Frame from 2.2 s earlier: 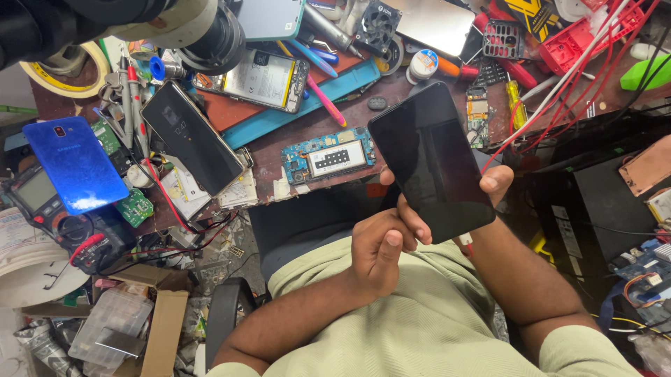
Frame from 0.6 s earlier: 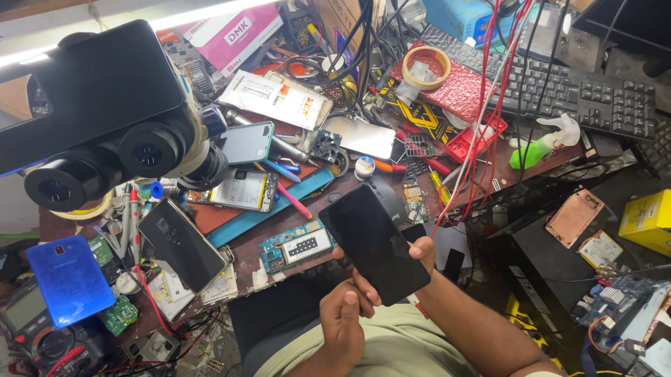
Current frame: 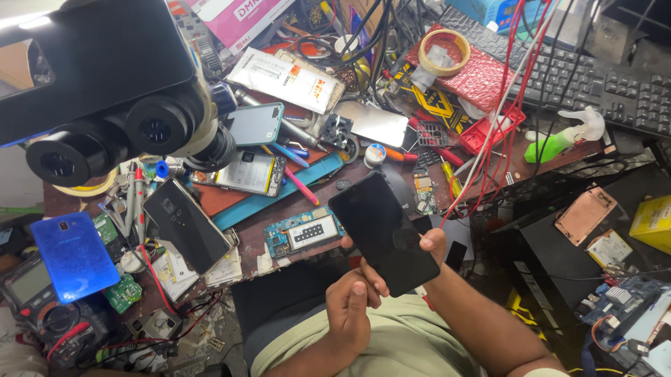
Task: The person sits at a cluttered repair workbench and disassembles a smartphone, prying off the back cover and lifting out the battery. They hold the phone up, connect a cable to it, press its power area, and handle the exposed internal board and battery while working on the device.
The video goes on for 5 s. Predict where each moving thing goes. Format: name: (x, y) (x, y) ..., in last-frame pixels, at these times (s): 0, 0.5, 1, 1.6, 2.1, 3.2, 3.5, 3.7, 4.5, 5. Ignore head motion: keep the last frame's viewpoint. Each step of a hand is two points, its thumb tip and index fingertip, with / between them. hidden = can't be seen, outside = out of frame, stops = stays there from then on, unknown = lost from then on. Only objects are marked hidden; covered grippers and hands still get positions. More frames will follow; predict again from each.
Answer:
black smartphone with open back: (384, 234) (382, 233) (354, 229) (345, 235) (348, 239) (349, 251) (349, 246) (341, 246) (324, 241) (344, 258)
white battery with yellow edges: hidden hidden hidden (356, 250) (357, 252) (358, 264) (356, 261) (347, 264) (338, 249) (356, 258)
red charging cable: (430, 303) (430, 304) (400, 301) (425, 264) (428, 258) (435, 238) (436, 232) (432, 239) (423, 257) (444, 243)
left hand: (356, 284)/(374, 303) (350, 281)/(370, 299) (297, 249)/(306, 206) (335, 242)/(327, 212) (340, 250)/(337, 222) (343, 252)/(338, 234) (338, 250)/(333, 232) (331, 246)/(328, 229) (303, 240)/(293, 222) (330, 276)/(315, 242)
right hand: (432, 243)/(350, 220) (429, 244)/(350, 218) (361, 269)/(352, 203) (354, 278)/(343, 210) (355, 280)/(340, 218) (368, 245)/(376, 205) (361, 244)/(369, 204) (354, 255)/(351, 217) (332, 278)/(337, 223) (371, 288)/(353, 236)

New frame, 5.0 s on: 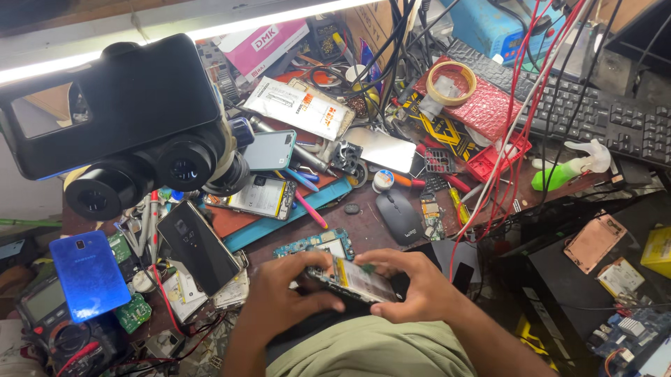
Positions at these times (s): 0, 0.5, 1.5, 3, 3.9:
black smartphone with open back: (351, 283) (345, 284) (332, 279) (335, 275) (340, 283)
red charging cable: (452, 270) (415, 325) (403, 318) (413, 315) (409, 321)
left hand: (338, 301)/(323, 266) (328, 266)/(319, 263) (314, 254)/(306, 258) (313, 249)/(307, 256) (331, 259)/(321, 263)
right hand: (378, 314)/(361, 260) (373, 286)/(342, 276) (375, 265)/(353, 250) (377, 310)/(359, 253) (359, 300)/(345, 270)

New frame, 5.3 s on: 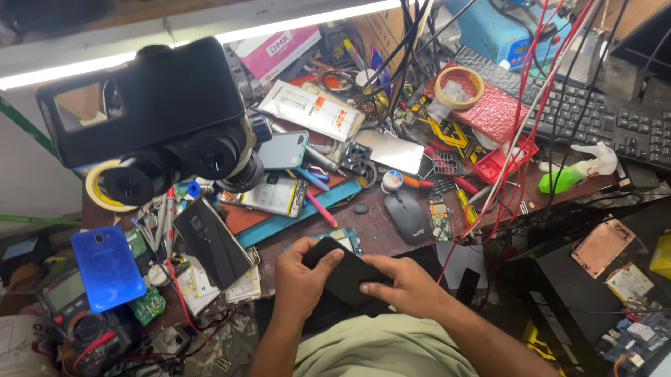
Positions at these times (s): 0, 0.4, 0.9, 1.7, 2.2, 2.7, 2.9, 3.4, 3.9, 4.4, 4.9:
black smartphone with open back: (348, 276) (351, 281) (360, 269) (378, 278) (381, 277) (378, 275) (380, 274) (358, 281) stops
red charging cable: (441, 274) (425, 323) hidden hidden hidden hidden hidden (457, 272) (457, 269) (457, 271) (454, 262)
left hand: (340, 252)/(332, 256) (336, 247)/(329, 253) (350, 270)/(341, 262) (367, 279)/(355, 268) (368, 274)/(356, 265) (368, 274)/(357, 264) (368, 274)/(354, 264) (350, 276)/(344, 267) (348, 274)/(343, 266) (347, 271)/(341, 264) (347, 278)/(342, 270)
right hand: (363, 291)/(354, 266) (365, 291)/(354, 265) (382, 281)/(376, 260) (397, 291)/(386, 262) (394, 286)/(384, 259) (393, 284)/(382, 258) (395, 285)/(386, 257) (375, 287)/(369, 260) (373, 285)/(365, 258) (372, 284)/(364, 257) (373, 291)/(361, 268)

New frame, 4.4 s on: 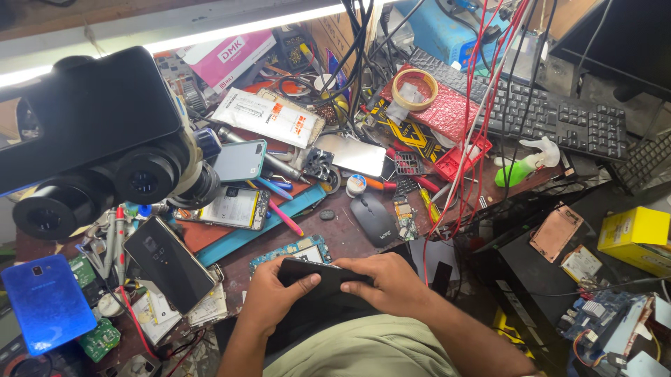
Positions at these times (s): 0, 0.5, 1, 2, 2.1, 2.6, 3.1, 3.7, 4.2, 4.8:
black smartphone with open back: (325, 286) (326, 289) (337, 293) (353, 245) (351, 248) (349, 249) (347, 250) (348, 251) (354, 248) (368, 231)
red charging cable: (426, 269) (422, 260) (409, 315) (397, 312) (397, 313) (395, 313) (395, 316) (395, 318) (394, 317) (391, 313)
left hand: (318, 280)/(312, 272) (318, 286)/(313, 279) (316, 282)/(315, 276) (264, 347)/(256, 337) (258, 354)/(260, 348) (260, 364)/(256, 335) (269, 335)/(270, 332) (299, 310)/(295, 303) (301, 304)/(300, 297) (301, 304)/(303, 292)
right hand: (343, 291)/(334, 264) (345, 298)/(332, 275) (346, 288)/(327, 285) (388, 220)/(342, 233) (386, 222)/(340, 234) (384, 224)/(336, 236) (380, 225)/(335, 238) (383, 227)/(337, 240) (394, 224)/(345, 239) (417, 210)/(347, 228)

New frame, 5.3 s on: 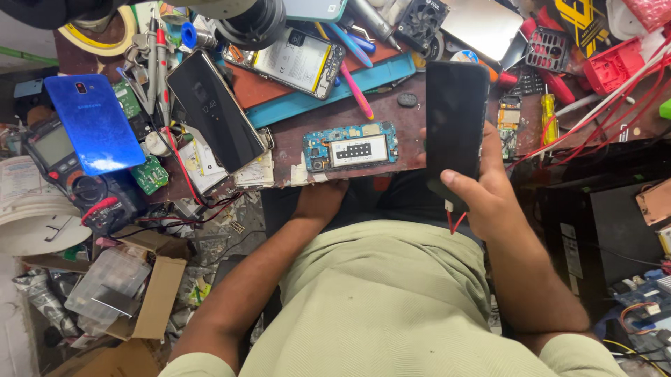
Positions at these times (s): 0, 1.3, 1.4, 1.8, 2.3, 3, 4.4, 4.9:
black smartphone with open back: (455, 130) (423, 146) (421, 148) (419, 149) (420, 148) (428, 148) (327, 185) (349, 201)
red charging cable: (453, 227) (435, 232) (435, 234) (437, 235) (437, 236) (438, 236) (418, 214) (428, 218)
left hand: (339, 186)/(344, 176) (373, 214)/(372, 214) (371, 214)/(370, 213) (372, 208)/(370, 208) (369, 217)/(369, 210) (393, 211)/(393, 204) (273, 157)/(320, 156) (299, 179)/(343, 191)
right hand: (447, 176)/(458, 117) (451, 167)/(420, 124) (445, 170)/(416, 122) (443, 172)/(414, 123) (443, 171)/(414, 122) (460, 166)/(424, 129) (454, 172)/(458, 163) (506, 160)/(512, 148)

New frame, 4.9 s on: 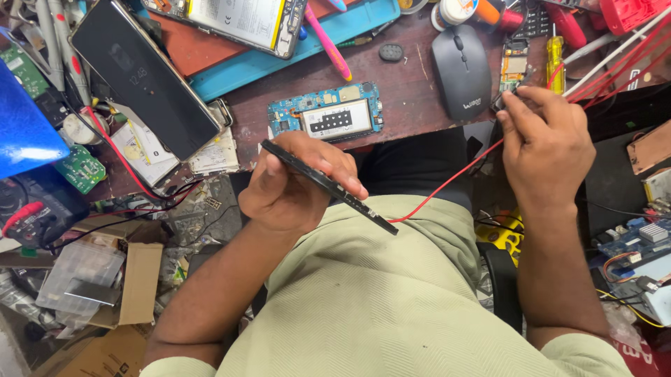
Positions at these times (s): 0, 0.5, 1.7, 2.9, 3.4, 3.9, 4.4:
black smartphone with open back: (330, 187) (336, 193) (326, 210) (308, 176) (335, 203) (354, 226) (320, 222)
white battery with yellow edges: hidden hidden hidden (300, 206) (324, 253) (341, 260) (412, 206)
phone chassis with blue circuit board: (325, 115) (325, 115) (309, 69) (254, 6) hidden hidden hidden
red charging cable: (425, 202) (423, 198) (407, 194) (469, 141) (412, 181) (417, 176) (402, 202)
small black phone component: (503, 101) (510, 76) stops
left hand: (267, 167)/(322, 176) (278, 171)/(329, 180) (288, 196)/(325, 197) (205, 94)/(268, 161) (300, 115)/(354, 129) (351, 157)/(364, 203) (294, 158)/(320, 192)
right hand: (501, 117)/(508, 103) (517, 104)/(521, 86) (353, 103)/(358, 60) (403, 202)/(409, 175) (411, 205)/(420, 175) (386, 229)/(396, 228) (477, 184)/(496, 197)

